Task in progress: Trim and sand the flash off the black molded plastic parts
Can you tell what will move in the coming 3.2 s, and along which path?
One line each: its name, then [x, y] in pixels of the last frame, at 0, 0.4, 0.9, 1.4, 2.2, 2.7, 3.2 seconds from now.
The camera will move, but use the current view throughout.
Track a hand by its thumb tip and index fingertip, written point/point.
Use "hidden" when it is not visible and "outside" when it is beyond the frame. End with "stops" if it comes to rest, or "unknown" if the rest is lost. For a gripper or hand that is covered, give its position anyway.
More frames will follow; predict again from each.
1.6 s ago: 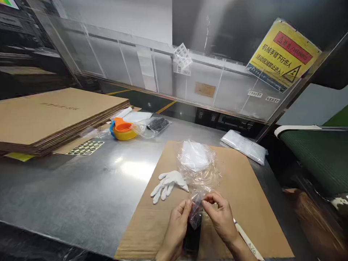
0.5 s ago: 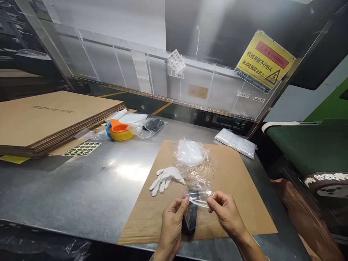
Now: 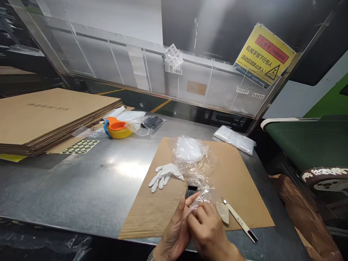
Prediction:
small clear plastic bag: [201, 200] [195, 214] [208, 221] [198, 216] [188, 208] [182, 193] [177, 195]
black molded plastic housing: [191, 194] [191, 194] [191, 194] [191, 194] [191, 194] [191, 194] [189, 233]
left hand: [187, 196]/[200, 194] [191, 206]/[193, 200] [186, 200]/[187, 197] [201, 207]/[202, 211] [186, 212]/[196, 196] [167, 194]/[174, 184] [170, 200]/[174, 195]
right hand: [192, 219]/[187, 222] [214, 204]/[214, 194] [208, 198]/[208, 209] [198, 213]/[200, 220] [196, 206]/[191, 212] [195, 197]/[194, 197] [197, 235]/[202, 251]

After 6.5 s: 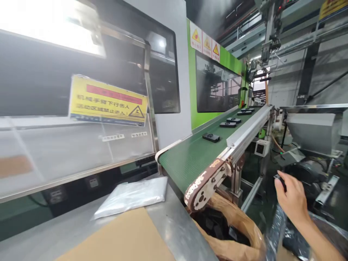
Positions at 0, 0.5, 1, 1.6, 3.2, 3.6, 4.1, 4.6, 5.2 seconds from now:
right hand: [275, 182]/[276, 175] [204, 139]/[206, 136] unknown

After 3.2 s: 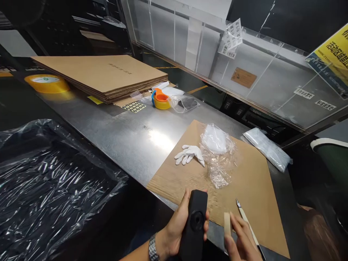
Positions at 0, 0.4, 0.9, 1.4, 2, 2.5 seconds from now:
black molded plastic housing: [195, 223] [193, 236] [195, 222] [190, 220] [188, 220] [195, 224]
beige wedge-shaped sanding block: [227, 226] [198, 221] [191, 255] [211, 225] [226, 203] [226, 203]
cream-handled trimming knife: [249, 227] [249, 227] [249, 227] [249, 227] [241, 206] [249, 214]
left hand: [193, 189]/[209, 193] [197, 200]/[216, 216] [197, 192]/[203, 191] [189, 188]/[198, 192] [198, 201]/[197, 196] [203, 206]/[201, 192]
right hand: [224, 231]/[226, 212] [208, 230]/[198, 213] [190, 254]/[185, 241] unknown

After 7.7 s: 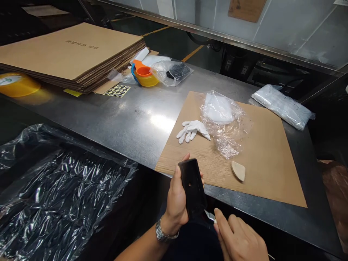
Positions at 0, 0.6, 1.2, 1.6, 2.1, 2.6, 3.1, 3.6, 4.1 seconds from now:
black molded plastic housing: [193, 188] [194, 190] [197, 190] [199, 189] [201, 190] [201, 191] [203, 196] [205, 201] [205, 203]
cream-handled trimming knife: [215, 220] [215, 218] [215, 216] [219, 237] [227, 217] [247, 228] [247, 218] [254, 199] [261, 194]
left hand: [179, 165]/[187, 155] [183, 165]/[188, 157] [188, 165]/[193, 158] [189, 167]/[194, 157] [195, 163]/[199, 158] [196, 163]/[200, 158] [203, 167]/[208, 162] [208, 172]/[215, 169] [207, 174]/[221, 185]
right hand: [219, 224]/[216, 211] [220, 223]/[217, 209] [220, 221]/[221, 228] [212, 220]/[209, 244] [226, 218]/[219, 212] [227, 220]/[218, 209] [224, 218]/[217, 206] [235, 198]/[226, 192] [243, 190]/[236, 186]

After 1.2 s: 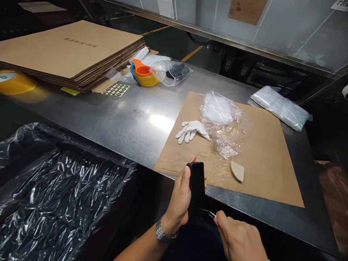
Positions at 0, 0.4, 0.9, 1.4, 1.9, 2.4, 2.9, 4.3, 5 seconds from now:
black molded plastic housing: [196, 191] [198, 189] [200, 190] [200, 191] [203, 197] [204, 201] [204, 203] [183, 192] [185, 204]
cream-handled trimming knife: [214, 217] [219, 237] [226, 217] [245, 229] [244, 220] [252, 201] [260, 196] [240, 239] [242, 246]
left hand: [188, 165]/[193, 158] [189, 167]/[193, 158] [194, 163]/[198, 158] [195, 163]/[200, 158] [203, 167]/[208, 162] [207, 172]/[214, 170] [207, 174]/[220, 185] [156, 204]/[173, 170] [158, 235]/[177, 183]
right hand: [219, 221]/[220, 229] [211, 221]/[208, 244] [225, 218]/[218, 212] [226, 220]/[218, 210] [223, 218]/[216, 206] [234, 199]/[225, 192] [242, 190]/[235, 186] [217, 221]/[212, 208] [217, 224]/[211, 209]

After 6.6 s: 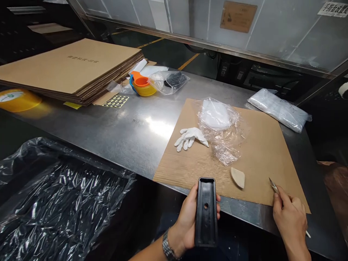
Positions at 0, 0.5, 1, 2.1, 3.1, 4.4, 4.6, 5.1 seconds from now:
black molded plastic housing: [207, 212] [210, 229] [211, 243] [208, 238] [210, 239] [209, 237] [210, 231] [211, 227]
left hand: [201, 181]/[219, 187] [210, 193]/[227, 222] [212, 201]/[231, 240] [207, 197]/[222, 222] [209, 199]/[223, 216] [209, 197]/[223, 208] [213, 201]/[224, 207] [214, 202]/[224, 221]
right hand: [276, 195]/[276, 187] [230, 212]/[224, 197] [219, 208]/[211, 205] [221, 203]/[216, 204] [223, 212]/[215, 206] [222, 213]/[219, 204] [224, 217]/[218, 204] [228, 212]/[224, 221]

